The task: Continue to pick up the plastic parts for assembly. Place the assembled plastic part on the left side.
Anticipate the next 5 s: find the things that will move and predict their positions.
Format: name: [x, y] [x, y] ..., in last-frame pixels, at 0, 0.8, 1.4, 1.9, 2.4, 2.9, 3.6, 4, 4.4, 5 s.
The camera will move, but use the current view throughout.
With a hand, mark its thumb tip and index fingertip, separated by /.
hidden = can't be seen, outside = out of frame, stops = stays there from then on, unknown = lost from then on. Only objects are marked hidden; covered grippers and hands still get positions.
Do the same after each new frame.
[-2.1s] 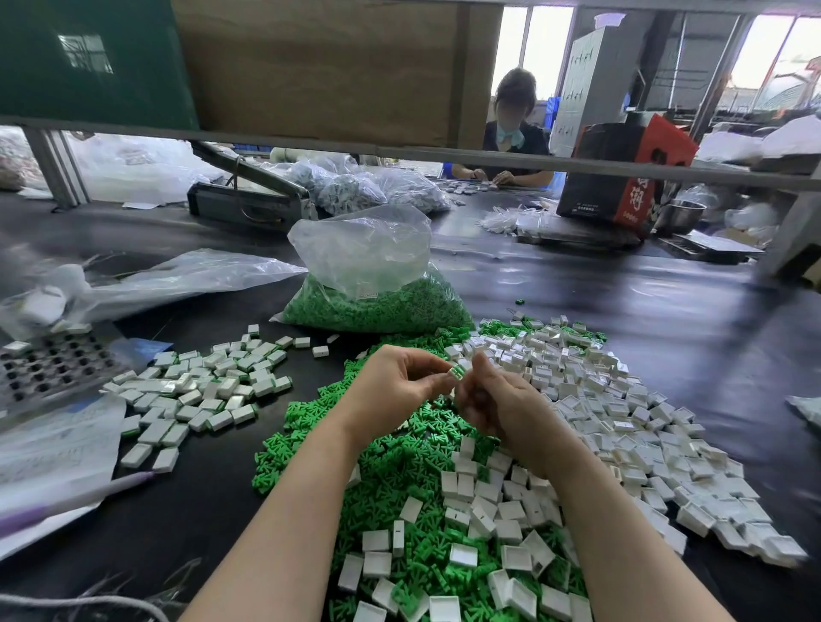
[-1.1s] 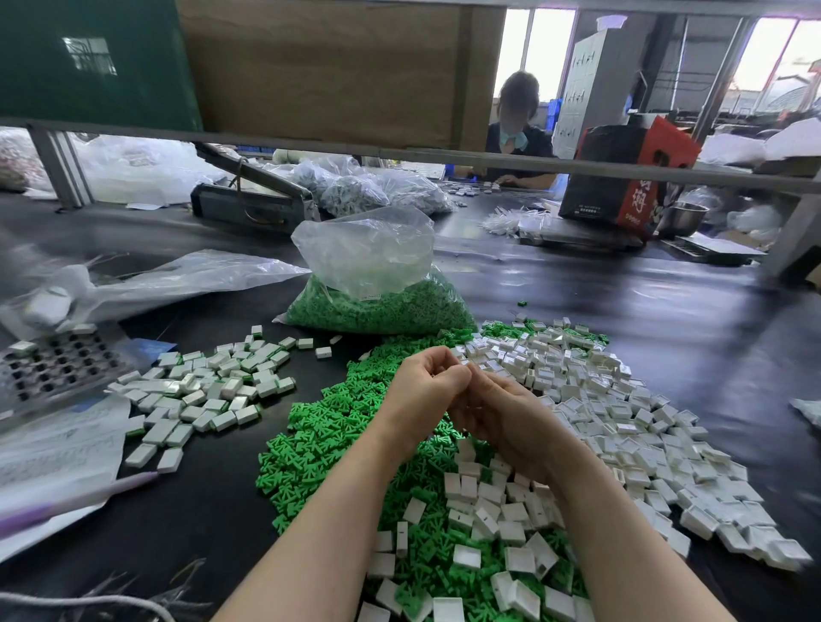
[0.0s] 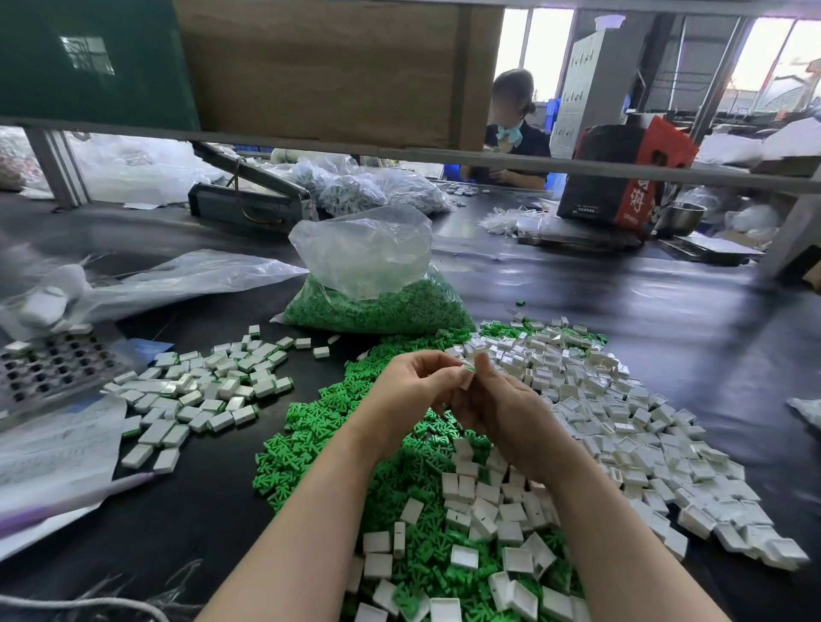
white and green plastic part: [467, 373] [458, 383] [457, 389] [454, 389] [354, 393] [265, 397] stops
small white plastic housing: hidden hidden hidden hidden hidden hidden [455, 372] [428, 365] [427, 356] [416, 356]
left hand: [464, 374]/[468, 382] [446, 380]/[459, 372] [445, 387]/[460, 384] [445, 386]/[461, 383] [277, 369]/[292, 359] [367, 358]/[375, 356] [450, 385]/[451, 373] [438, 368]/[433, 361] [426, 359]/[425, 351] [419, 351]/[421, 343]
right hand: [473, 352]/[445, 393] [455, 388]/[456, 394] [454, 396]/[455, 406] [452, 396]/[454, 405] [485, 379]/[485, 376] [529, 405]/[522, 397] [457, 374]/[464, 365] [449, 386]/[443, 374] [428, 416]/[428, 404] [448, 389]/[446, 369]

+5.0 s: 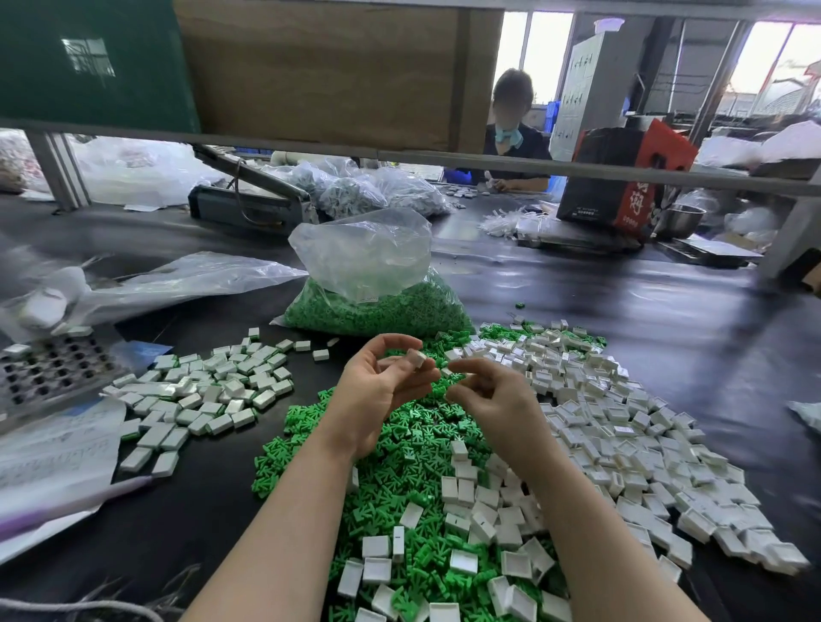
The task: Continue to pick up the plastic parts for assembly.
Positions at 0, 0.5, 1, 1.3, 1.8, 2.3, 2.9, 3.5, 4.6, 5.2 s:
small white plastic housing: [416, 359] [434, 364] [451, 371] [452, 368] [445, 368] [443, 376] [446, 397] [445, 404] [443, 395] [461, 378]
green plastic clip: [448, 372] [464, 364] [460, 363] [458, 364] [450, 370] [447, 379] [446, 403] [445, 407] hidden hidden
left hand: [418, 354]/[420, 346] [444, 367]/[441, 364] [455, 376]/[457, 365] [457, 373]/[456, 368] [443, 370]/[447, 362] [440, 374]/[440, 393] [447, 393]/[442, 413] [446, 401]/[439, 422] [443, 390]/[447, 411] [459, 383]/[461, 374]
right hand: [448, 392]/[446, 371] [465, 367]/[467, 363] [466, 363]/[467, 361] [465, 365]/[465, 365] [453, 372]/[454, 376] [452, 379]/[454, 402] [446, 401]/[453, 425] [442, 410]/[455, 430] [444, 394]/[447, 419] [467, 352]/[442, 408]

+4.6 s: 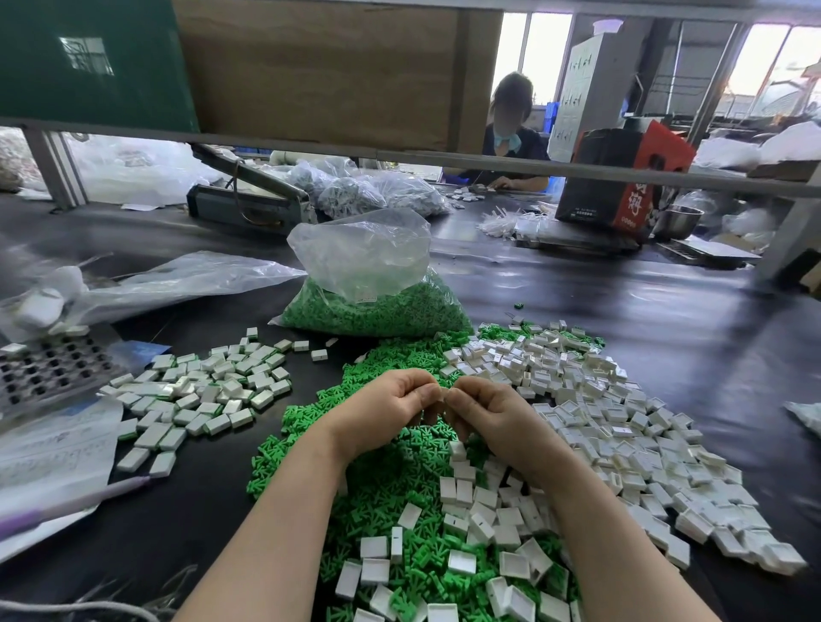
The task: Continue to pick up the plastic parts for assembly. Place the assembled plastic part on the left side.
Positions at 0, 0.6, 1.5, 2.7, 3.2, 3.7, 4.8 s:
small white plastic housing: [441, 395] [459, 379] [455, 372] [462, 372] [459, 367] [456, 365] hidden
left hand: [442, 390]/[445, 411] [457, 383]/[459, 374] [448, 376]/[457, 384] [462, 385]/[468, 393] [458, 382]/[466, 391] [451, 369]/[457, 371] [352, 357]/[352, 356]
right hand: [443, 395]/[445, 420] [466, 353]/[440, 408] [454, 364]/[436, 398] [450, 376]/[426, 394] [451, 365]/[427, 391] [468, 355]/[446, 391] [472, 386]/[480, 370]

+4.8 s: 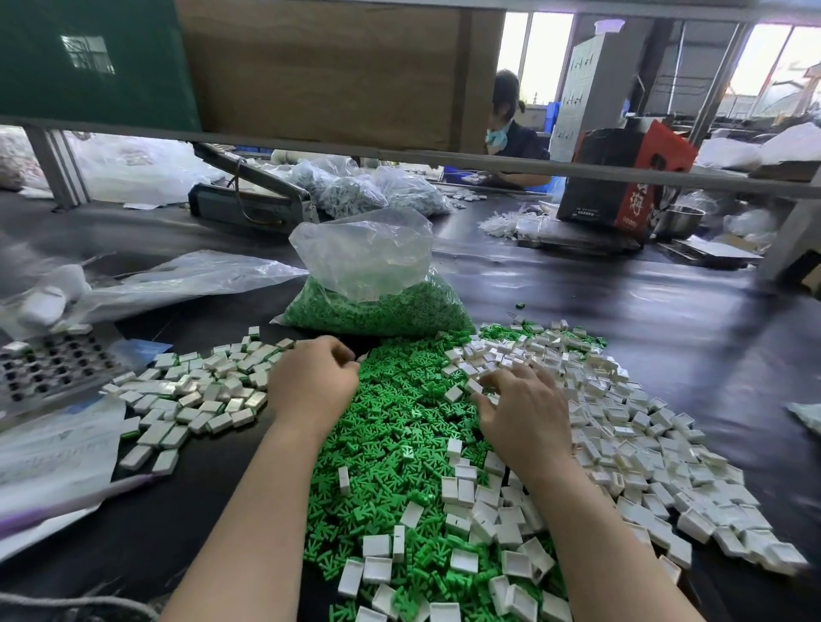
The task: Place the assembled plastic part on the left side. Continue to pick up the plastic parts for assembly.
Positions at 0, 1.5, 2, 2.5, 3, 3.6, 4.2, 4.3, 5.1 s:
small white plastic housing: hidden [429, 371] [439, 369] [435, 366] [443, 366] [454, 361] [455, 370] [454, 372] [449, 394]
green plastic clip: hidden hidden hidden [444, 385] [459, 370] [455, 370] [451, 377] [452, 378] hidden
left hand: [355, 356]/[354, 355] [435, 374]/[428, 373] [445, 377]/[440, 369] [440, 373]/[439, 363] [445, 371]/[447, 360] [450, 376]/[455, 360] [444, 376]/[455, 364] [446, 375]/[453, 366] [447, 392]/[444, 413]
right hand: [474, 386]/[482, 370] [445, 386]/[438, 381] [426, 418]/[426, 401] [444, 394]/[442, 390] [465, 375]/[464, 364] [460, 374]/[462, 364] [454, 376]/[451, 391] [454, 378]/[454, 403] [447, 400]/[453, 422]

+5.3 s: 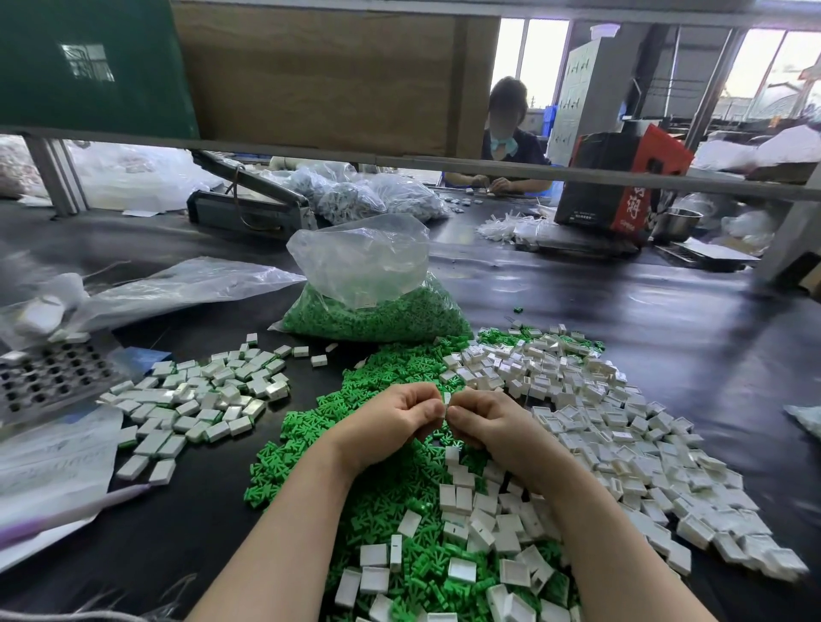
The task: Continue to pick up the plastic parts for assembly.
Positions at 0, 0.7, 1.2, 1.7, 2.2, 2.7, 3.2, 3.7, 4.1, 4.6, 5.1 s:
small white plastic housing: [446, 404] [449, 382] [447, 389] [447, 389] [447, 400] [447, 399] [446, 391] [462, 382] [464, 379] [460, 376] [457, 373]
green plastic clip: hidden [458, 385] [454, 384] [449, 384] [447, 388] [446, 393] [444, 397] [450, 392] [454, 387] [460, 381] [460, 379]
left hand: [445, 405]/[441, 424] [447, 383]/[449, 397] [440, 377]/[442, 402] [440, 379]/[440, 406] [445, 393]/[441, 419] [445, 393]/[443, 416] [439, 393]/[449, 391] [456, 383]/[460, 375] [459, 381]/[466, 371] [453, 380]/[461, 384] [455, 387]/[455, 390]
right hand: [443, 412]/[453, 433] [459, 378]/[460, 411] [459, 382]/[452, 406] [450, 383]/[454, 409] [448, 402]/[453, 423] [446, 403]/[455, 426] [443, 392]/[446, 416] [468, 358]/[443, 408] [470, 359]/[448, 395] [461, 364]/[439, 398] [451, 369]/[429, 396]

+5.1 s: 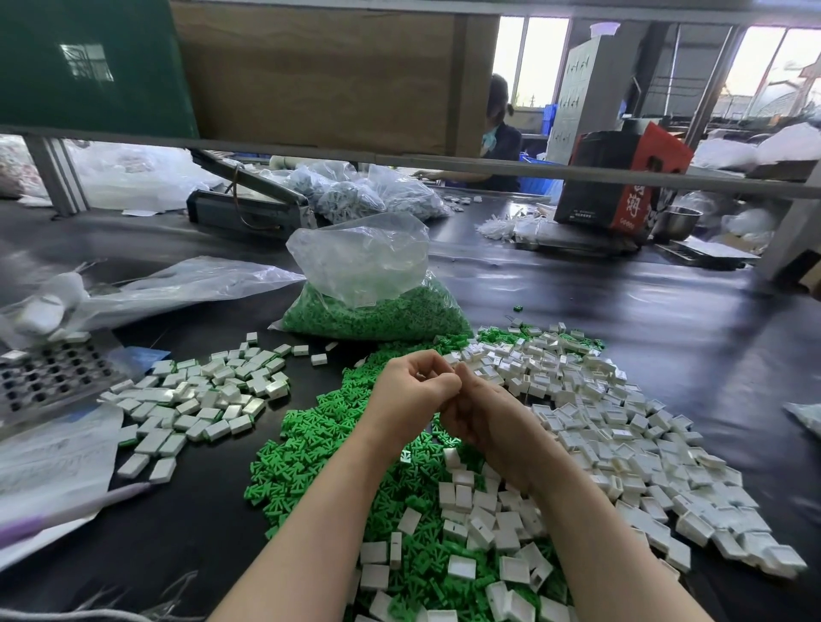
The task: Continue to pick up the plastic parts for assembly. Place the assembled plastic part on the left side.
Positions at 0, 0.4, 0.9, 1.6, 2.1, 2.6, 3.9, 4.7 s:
small white plastic housing: hidden hidden hidden hidden hidden [444, 398] [450, 364] [451, 372]
left hand: [455, 385]/[455, 388] [452, 387]/[454, 392] [453, 378]/[457, 383] [280, 385]/[273, 379] [318, 358]/[312, 354] [444, 390]/[444, 390] [445, 364]/[447, 363] [447, 374]/[451, 373]
right hand: [450, 367]/[429, 394] [447, 380]/[426, 389] [461, 354]/[434, 396] [496, 362]/[490, 380] [492, 387]/[503, 387] [490, 400]/[496, 402] [468, 371]/[466, 362] [458, 374]/[459, 387]

